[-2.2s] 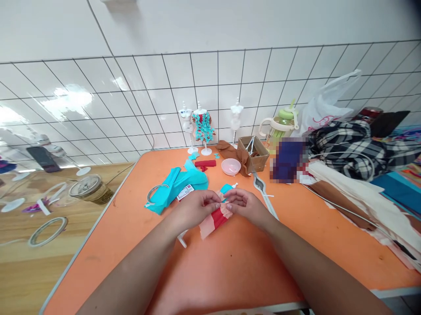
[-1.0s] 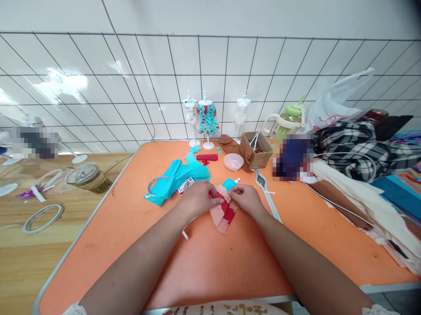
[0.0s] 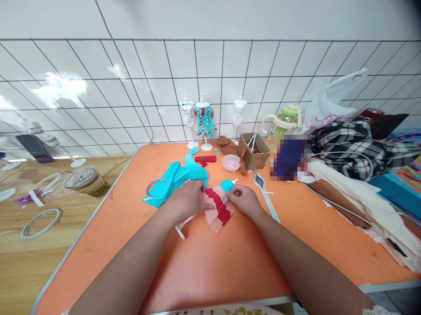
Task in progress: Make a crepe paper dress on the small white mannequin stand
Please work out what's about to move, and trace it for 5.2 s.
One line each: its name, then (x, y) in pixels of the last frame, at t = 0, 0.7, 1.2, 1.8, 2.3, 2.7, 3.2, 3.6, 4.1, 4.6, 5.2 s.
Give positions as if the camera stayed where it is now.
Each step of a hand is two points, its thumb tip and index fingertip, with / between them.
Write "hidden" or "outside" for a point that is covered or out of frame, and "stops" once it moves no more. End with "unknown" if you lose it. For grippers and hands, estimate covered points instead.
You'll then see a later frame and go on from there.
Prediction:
small white mannequin stand with teal, pink and red crepe dress: (218, 205) (221, 186) (232, 171) (242, 173) (224, 162) (229, 159) (232, 162) (232, 164) (233, 163) (238, 162) (229, 162)
left hand: (210, 204)/(204, 194) (197, 199)/(194, 205) (208, 190)/(201, 201) (217, 190)/(217, 199) (213, 192)/(207, 198) (207, 186)/(204, 198) (212, 191)/(209, 201) (212, 193)/(209, 203) (216, 194)/(210, 206) (233, 201)/(228, 207) (227, 197)/(227, 198)
right hand: (229, 193)/(232, 198) (232, 187)/(234, 187) (249, 179)/(247, 178) (260, 173)/(258, 177) (244, 166)/(243, 166) (252, 157)/(255, 157) (256, 158)/(258, 159) (253, 159)/(255, 160) (251, 154)/(276, 119) (254, 147)/(248, 136) (246, 151)/(246, 152)

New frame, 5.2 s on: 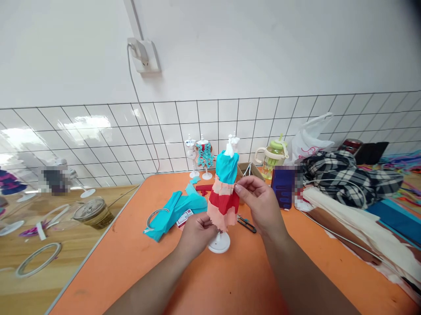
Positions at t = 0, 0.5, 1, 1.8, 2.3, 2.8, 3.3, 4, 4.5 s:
small white mannequin stand with teal, pink and red crepe dress: (224, 194) (225, 193) (227, 193) (231, 197) (215, 244) (211, 241) stops
short strip of white double-sided tape: hidden hidden hidden hidden hidden hidden (269, 224) (266, 220) (217, 236)
left hand: (225, 227)/(225, 228) (224, 224)/(223, 226) (224, 224)/(225, 233) (218, 226)/(212, 242) (194, 250)/(190, 255) (177, 219)/(178, 218) outside (231, 285)/(240, 288) (214, 244)/(217, 244)
right hand: (235, 186)/(237, 186) (241, 184)/(242, 184) (238, 186)/(240, 186) (232, 190)/(252, 162) (235, 224)/(231, 217) (251, 215)/(250, 215) (278, 224)/(273, 220) (269, 214)/(270, 219) (224, 246)/(225, 248)

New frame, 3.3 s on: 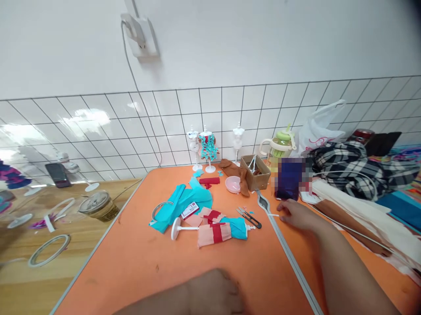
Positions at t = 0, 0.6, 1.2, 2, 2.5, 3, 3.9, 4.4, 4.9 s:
short strip of white double-sided tape: (274, 215) (271, 212) (223, 228) (229, 234) (233, 238) (199, 205) (208, 206) (213, 212) (221, 227)
left hand: (245, 310)/(240, 314) (238, 274)/(247, 277) (220, 236)/(224, 235) (217, 234)/(218, 240) (229, 249)/(232, 236) (215, 228)/(198, 205) (223, 236)/(206, 206) (222, 239)/(212, 211) (217, 232)/(221, 228)
right hand: (283, 215)/(278, 211) (275, 206)/(276, 210) (230, 238)/(231, 239) (227, 254)/(219, 254) (267, 207)/(260, 206) (231, 245)/(216, 227) (228, 237)/(223, 232) (239, 223)/(238, 225) unknown

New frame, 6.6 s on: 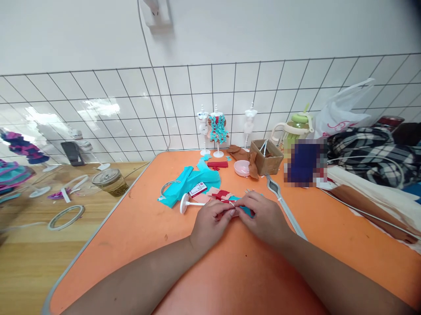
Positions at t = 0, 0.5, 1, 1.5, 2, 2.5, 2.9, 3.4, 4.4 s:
short strip of white double-sided tape: (232, 204) (230, 208) (230, 209) (231, 209) (233, 212) (232, 205) (228, 207) (228, 206) (235, 212)
left hand: (233, 210)/(238, 209) (231, 211)/(233, 214) (228, 212)/(236, 212) (229, 213)/(235, 217) (230, 215)/(233, 218) (232, 211)/(236, 211) (229, 210)/(231, 212) (226, 210)/(234, 208) (233, 218)/(237, 219)
right hand: (240, 208)/(235, 208) (236, 212)/(228, 211) (237, 211)/(229, 209) (238, 210)/(233, 207) (234, 208)/(235, 214) (237, 209)/(230, 207) (235, 214)/(224, 208) (237, 212)/(225, 205) (236, 208)/(239, 210)

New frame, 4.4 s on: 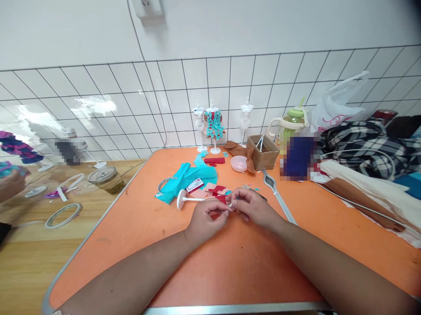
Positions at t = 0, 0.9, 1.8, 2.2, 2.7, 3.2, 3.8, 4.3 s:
short strip of white double-sided tape: (230, 207) (229, 217) (229, 211) (230, 206) hidden hidden hidden hidden
left hand: (228, 212)/(232, 214) (227, 221)/(235, 220) (228, 212)/(228, 217) (228, 208)/(230, 212) (229, 210)/(229, 207) stops
right hand: (230, 203)/(234, 205) (265, 145)/(260, 142) (229, 211)/(228, 213) (234, 205)/(233, 208) (237, 194)/(234, 194) (235, 197)/(235, 199) (243, 197)/(233, 192) (236, 189)/(230, 185)

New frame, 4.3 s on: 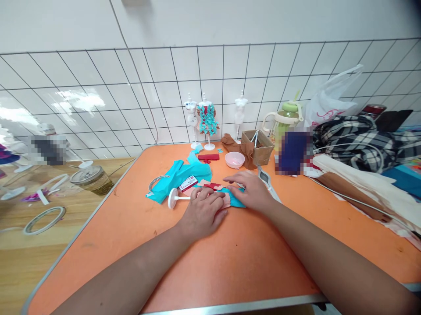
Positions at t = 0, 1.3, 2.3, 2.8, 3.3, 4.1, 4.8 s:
left hand: (227, 210)/(225, 206) (225, 208)/(230, 199) (222, 205)/(229, 201) (215, 199)/(223, 189) (202, 189)/(206, 190) (204, 196)/(202, 200) (189, 188)/(191, 190)
right hand: (231, 186)/(225, 182) (228, 193)/(226, 192) (228, 196)/(225, 195) (227, 195)/(223, 194) (229, 195)/(224, 196) (228, 196)/(224, 196) (238, 186)/(234, 185)

